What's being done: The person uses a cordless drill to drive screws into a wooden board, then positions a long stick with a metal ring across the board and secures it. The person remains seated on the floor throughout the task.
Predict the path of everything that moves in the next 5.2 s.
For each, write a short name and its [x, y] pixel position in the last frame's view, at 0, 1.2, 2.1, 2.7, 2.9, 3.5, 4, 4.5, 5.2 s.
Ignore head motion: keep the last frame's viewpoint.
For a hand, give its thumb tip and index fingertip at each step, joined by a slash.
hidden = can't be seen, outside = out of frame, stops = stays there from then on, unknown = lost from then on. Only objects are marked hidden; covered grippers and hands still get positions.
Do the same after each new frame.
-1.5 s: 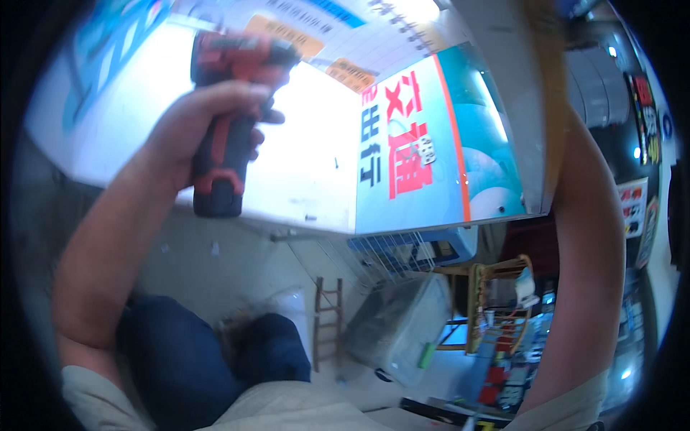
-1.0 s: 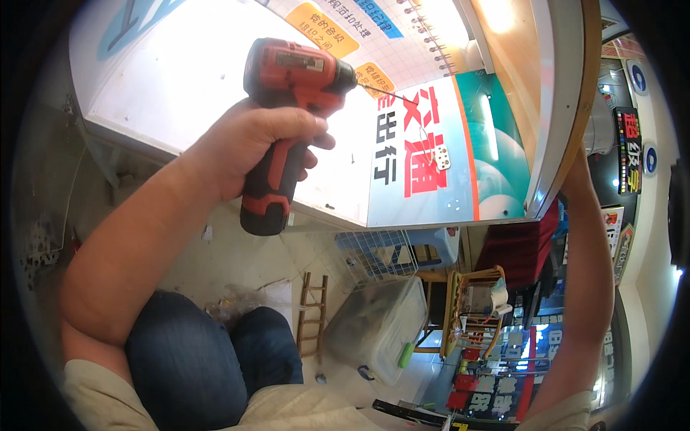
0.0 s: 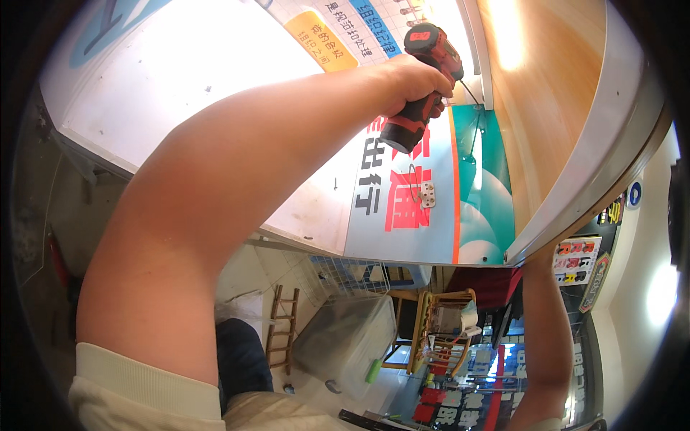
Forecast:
red and black cordless drill: [423, 81] [432, 69] [423, 73] [423, 74] [423, 76] [381, 100] [279, 180] [192, 319] [155, 317]
left hand: [452, 94]/[449, 90] [453, 89]/[449, 80] [454, 84]/[444, 83] [449, 87]/[444, 83] [449, 89]/[445, 86] [416, 100]/[410, 104] [325, 183]/[316, 186] [230, 341]/[234, 315] [181, 347]/[188, 315]
right hand: [560, 201]/[538, 180] [556, 200]/[540, 181] [542, 206]/[539, 178] [553, 196]/[537, 176] [553, 196]/[536, 175] [558, 193]/[538, 173] [567, 252]/[580, 227] [441, 105]/[449, 104] [436, 109]/[460, 103]

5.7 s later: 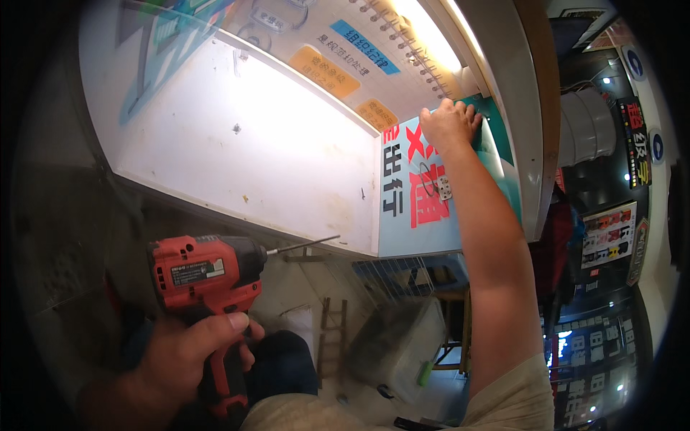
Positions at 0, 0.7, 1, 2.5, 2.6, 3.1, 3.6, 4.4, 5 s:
red and black cordless drill: [213, 302] [354, 108] [398, 91] [430, 71] [430, 72] [408, 81] [290, 164] [269, 323] [260, 318]
left hand: [238, 321]/[244, 307] [388, 107]/[386, 109] [426, 94]/[423, 91] [451, 79]/[447, 76] [450, 79]/[446, 76] [431, 87]/[432, 84] [319, 160]/[316, 162] [289, 344]/[290, 329] [281, 335]/[279, 324]
right hand: [426, 114]/[449, 104] [575, 181]/[572, 129] [584, 178]/[569, 138] [596, 195]/[579, 167] [596, 195]/[580, 168] [574, 181]/[583, 138] [586, 198]/[589, 139] [480, 218]/[473, 212] [468, 223]/[483, 213]

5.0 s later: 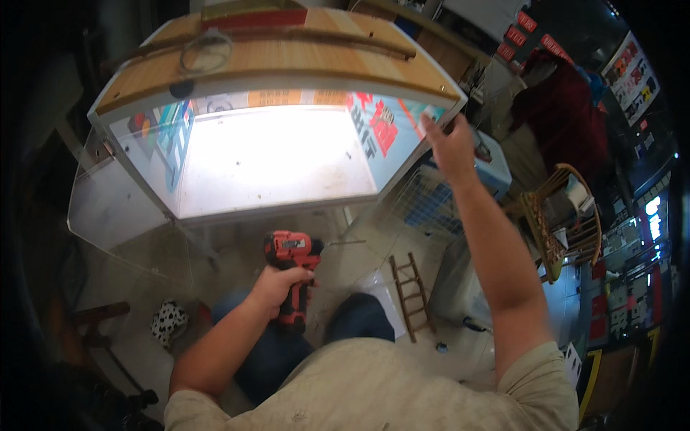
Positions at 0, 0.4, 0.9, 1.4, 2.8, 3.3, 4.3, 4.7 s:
red and black cordless drill: [292, 266] [288, 266] [286, 257] [344, 278] [380, 258] [389, 268] [383, 290] [395, 304]
left hand: [309, 273]/[311, 268] [305, 274]/[308, 266] [303, 266]/[302, 254] [331, 313]/[333, 261] [207, 1]/outside [215, 36]/[219, 38] [390, 125]/[398, 101] [353, 198]/[353, 182]
right hand: [421, 128]/[438, 113] [402, 149]/[405, 138] [360, 233]/[381, 208] [326, 302]/[331, 260] [366, 279]/[360, 262] [372, 288]/[372, 269] [366, 308]/[366, 290] [378, 318]/[378, 308]

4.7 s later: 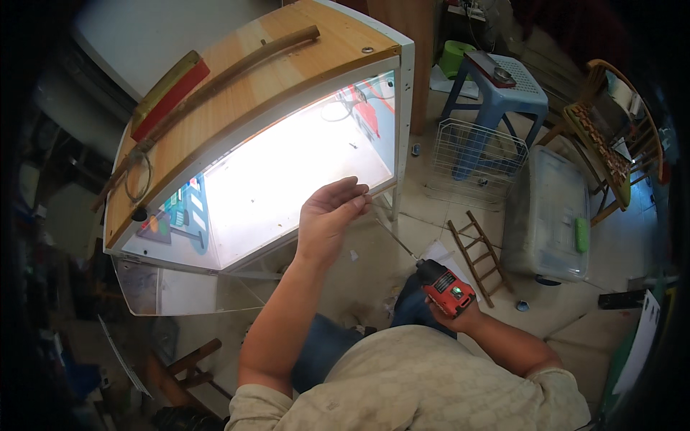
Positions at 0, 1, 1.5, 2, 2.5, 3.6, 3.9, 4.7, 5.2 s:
red and black cordless drill: [445, 289] [451, 286] [434, 261] [448, 269] [442, 283] [461, 277] [455, 283] [477, 290] [412, 288]
dark screw: [353, 145] [353, 145] [353, 145] [353, 145] [353, 145] [291, 194] [294, 200] stops
left hand: [356, 202]/[353, 183] [290, 224]/[274, 205] [124, 135]/[126, 117] [192, 83]/[192, 68] [374, 181]/[382, 166] [296, 199]/[296, 194] [323, 225]/[319, 216] [358, 204]/[359, 204] [324, 201]/[326, 198]
right hand: [430, 307]/[428, 297] [430, 301]/[426, 288] [423, 286]/[419, 275] [436, 288]/[428, 275] [430, 304]/[429, 293] [449, 296]/[433, 278] [440, 299]/[432, 289] [460, 294]/[448, 281] [406, 312]/[412, 262]

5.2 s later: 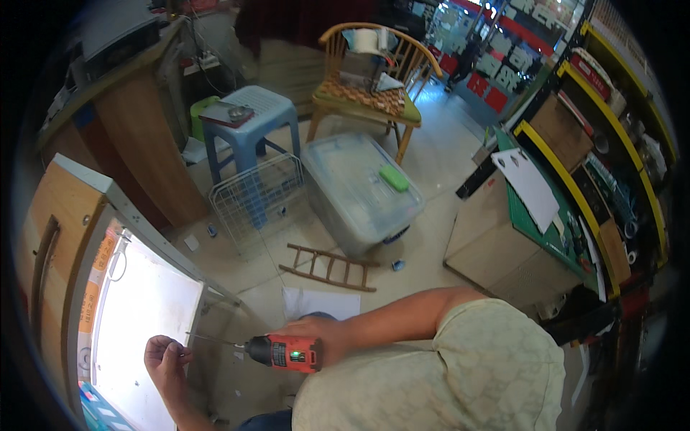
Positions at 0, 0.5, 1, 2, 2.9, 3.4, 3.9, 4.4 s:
red and black cordless drill: [288, 352] [296, 372] [332, 345] [213, 399] [186, 398] stops
small black screw: hidden hidden [200, 358] [121, 306] [168, 299] [168, 302] stops
left hand: [170, 344]/[169, 339] [174, 363]/[170, 350] [192, 358]/[189, 349] [264, 400]/[225, 384] [175, 413]/[178, 382] [173, 410]/[177, 380] [175, 413]/[178, 382] [174, 407]/[176, 377]
right hand: [305, 371]/[266, 337] [317, 385]/[276, 352] [327, 362]/[297, 345] [224, 394]/[182, 354] [205, 285]/[202, 250] [194, 271]/[192, 262] [192, 265]/[187, 257] [190, 266]/[182, 246]

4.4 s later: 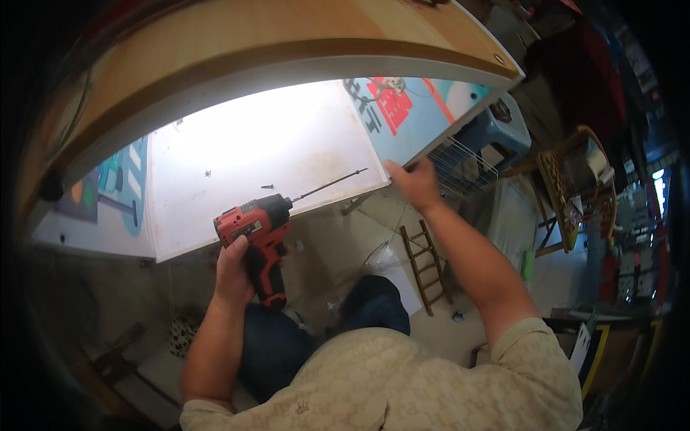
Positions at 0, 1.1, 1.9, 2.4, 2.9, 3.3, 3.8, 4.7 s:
red and black cordless drill: [259, 237] [265, 239] [286, 228] [288, 226] [286, 227] [288, 225] [285, 222] [283, 222]
small black screw: [363, 170] [366, 176] [385, 173] stops
left hand: [238, 236]/[263, 213] [253, 234]/[277, 217] [292, 217]/[300, 209] [296, 216]/[304, 209] [303, 219]/[307, 219] stops
right hand: [391, 162]/[399, 141] [445, 104]/[448, 93] [441, 101]/[450, 94] [439, 103]/[448, 96] [433, 106]/[442, 102] [433, 106]/[440, 103] [401, 136]/[403, 131] [403, 144]/[403, 136]

